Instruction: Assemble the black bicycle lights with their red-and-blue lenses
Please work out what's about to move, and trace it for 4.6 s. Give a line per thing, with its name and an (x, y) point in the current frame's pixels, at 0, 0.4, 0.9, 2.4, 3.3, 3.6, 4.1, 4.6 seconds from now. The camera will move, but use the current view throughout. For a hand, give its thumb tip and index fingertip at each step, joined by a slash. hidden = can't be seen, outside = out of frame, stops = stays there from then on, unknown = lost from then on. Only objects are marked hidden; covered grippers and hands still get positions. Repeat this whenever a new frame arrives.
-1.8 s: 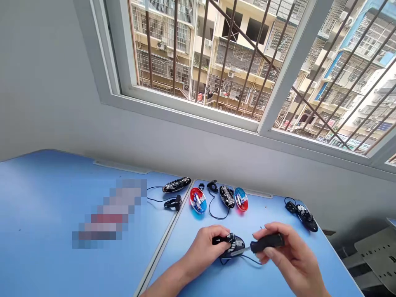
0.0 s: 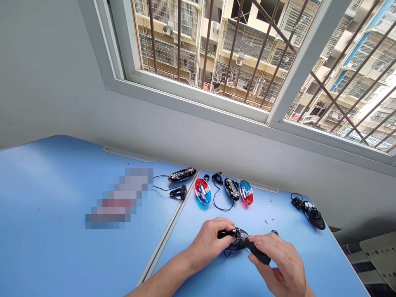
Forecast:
black-handled screwdriver: (254, 250) (256, 248) (256, 243) (250, 251) (247, 226) (245, 223) (245, 225) (246, 230)
right hand: (258, 256)/(255, 245) (258, 253)/(256, 243) (259, 247)/(257, 238) (252, 255)/(248, 247) (248, 226)/(245, 214) (251, 227)/(240, 214) (250, 229)/(242, 216) (251, 230)/(243, 222)

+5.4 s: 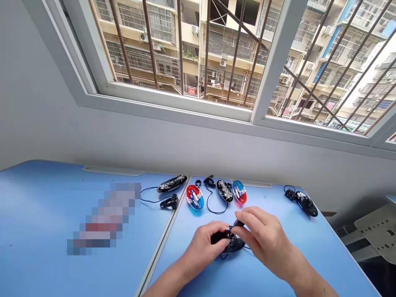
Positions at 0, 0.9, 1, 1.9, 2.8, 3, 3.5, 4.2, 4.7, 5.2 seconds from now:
black-handled screwdriver: (237, 225) (239, 235) (239, 232) (236, 230) (236, 240) (237, 243) (235, 233) (238, 239) stops
left hand: (227, 242)/(235, 240) (227, 243)/(233, 241) (228, 243)/(232, 242) (228, 241)/(231, 243) (227, 249)/(234, 243) (230, 250)/(236, 244) (229, 247)/(230, 249) (228, 248)/(227, 247) stops
right hand: (237, 226)/(232, 223) (245, 237)/(239, 237) (240, 234)/(238, 232) (239, 229)/(233, 230) (245, 239)/(226, 236) (244, 242)/(228, 246) (234, 235)/(231, 237) (242, 239)/(235, 242) (239, 240)/(243, 249) (238, 242)/(227, 239)

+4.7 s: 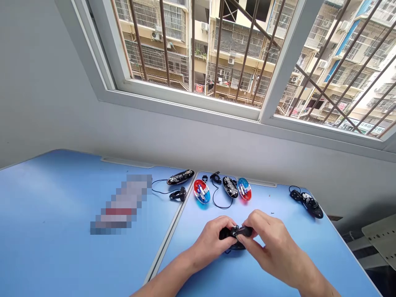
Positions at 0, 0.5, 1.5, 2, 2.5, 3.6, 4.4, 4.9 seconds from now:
black-handled screwdriver: (243, 232) (243, 230) (245, 230) (239, 229) (244, 233) (244, 241) (241, 236) (241, 233)
right hand: (245, 232)/(249, 241) (244, 234)/(234, 230) (245, 230)/(249, 236) (243, 231)/(230, 228) (246, 235)/(234, 233) (249, 245)/(230, 240) (241, 239)/(238, 246) (240, 238)/(234, 237)

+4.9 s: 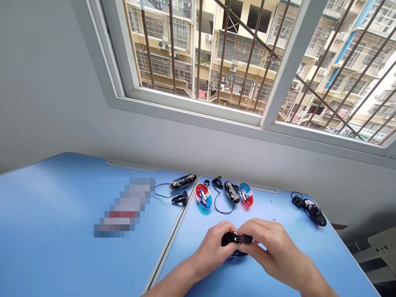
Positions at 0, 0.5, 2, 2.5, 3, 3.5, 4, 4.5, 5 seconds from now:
black bicycle light with wired switch: (235, 247) (237, 245) (235, 248) (238, 246) (237, 249) (237, 246) (236, 246) (237, 244) (234, 231)
black-handled screwdriver: (243, 239) (250, 242) (245, 236) (248, 240) (246, 238) (247, 238) (248, 239) (279, 229) (265, 223)
left hand: (236, 245)/(236, 243) (233, 244)/(239, 242) (235, 243)/(238, 245) (233, 246)/(237, 244) (234, 246)/(237, 245) (233, 244)/(236, 242) (233, 245)/(237, 244) (230, 256)/(238, 242) (232, 238)/(235, 225)
right hand: (242, 244)/(236, 243) (254, 243)/(244, 245) (243, 237)/(250, 246) (253, 244)/(237, 235) (245, 243)/(248, 246) (249, 243)/(239, 235) (247, 241)/(242, 242) (296, 208)/(287, 215) (253, 222)/(252, 220)

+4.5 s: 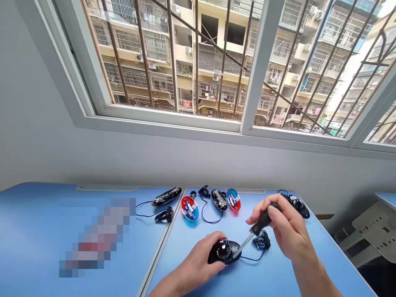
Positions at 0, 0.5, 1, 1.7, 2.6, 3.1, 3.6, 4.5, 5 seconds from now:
black bicycle light with wired switch: (226, 252) (222, 239) (223, 242) (220, 248) stops
black-handled screwdriver: (257, 229) (251, 227) (252, 239) (250, 239) (281, 240) (273, 245) stops
small black screw: (263, 220) (263, 220) (263, 220) (263, 220) (263, 220) (263, 220) (261, 219) (234, 242) (234, 242)
left hand: (220, 266)/(228, 250) (220, 247)/(223, 232) (219, 254)/(225, 227) (211, 257)/(222, 237) (213, 254)/(222, 235) (214, 257)/(224, 236) (217, 262)/(226, 241) (217, 261)/(225, 244) (217, 261)/(225, 244)
right hand: (269, 206)/(263, 214) (239, 227)/(239, 225) (237, 242)/(232, 239) (238, 245)/(237, 238) (289, 256)/(282, 248) (271, 222)/(264, 220) (265, 216)/(263, 225) (238, 241)/(233, 246) (240, 242)/(233, 247)

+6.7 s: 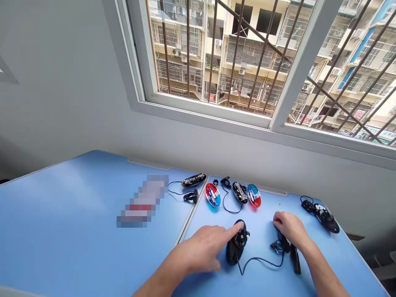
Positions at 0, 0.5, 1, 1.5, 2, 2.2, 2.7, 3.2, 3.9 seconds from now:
small black screw: (274, 222) (276, 222) (267, 225) (257, 239) (256, 243) (255, 244) (253, 242) stops
left hand: (212, 269)/(241, 228) (226, 273)/(242, 237) (237, 288)/(243, 229) (233, 254)/(236, 237) (232, 262)/(237, 245) (234, 258)/(237, 244) (234, 253)/(235, 244) stops
right hand: (280, 222)/(276, 226) (281, 222)/(278, 227) (268, 225)/(265, 227) (257, 239)/(255, 242) (257, 243)/(255, 251) (256, 243)/(253, 250) (255, 243)/(252, 249) (255, 244)/(250, 248) (257, 241)/(250, 246)

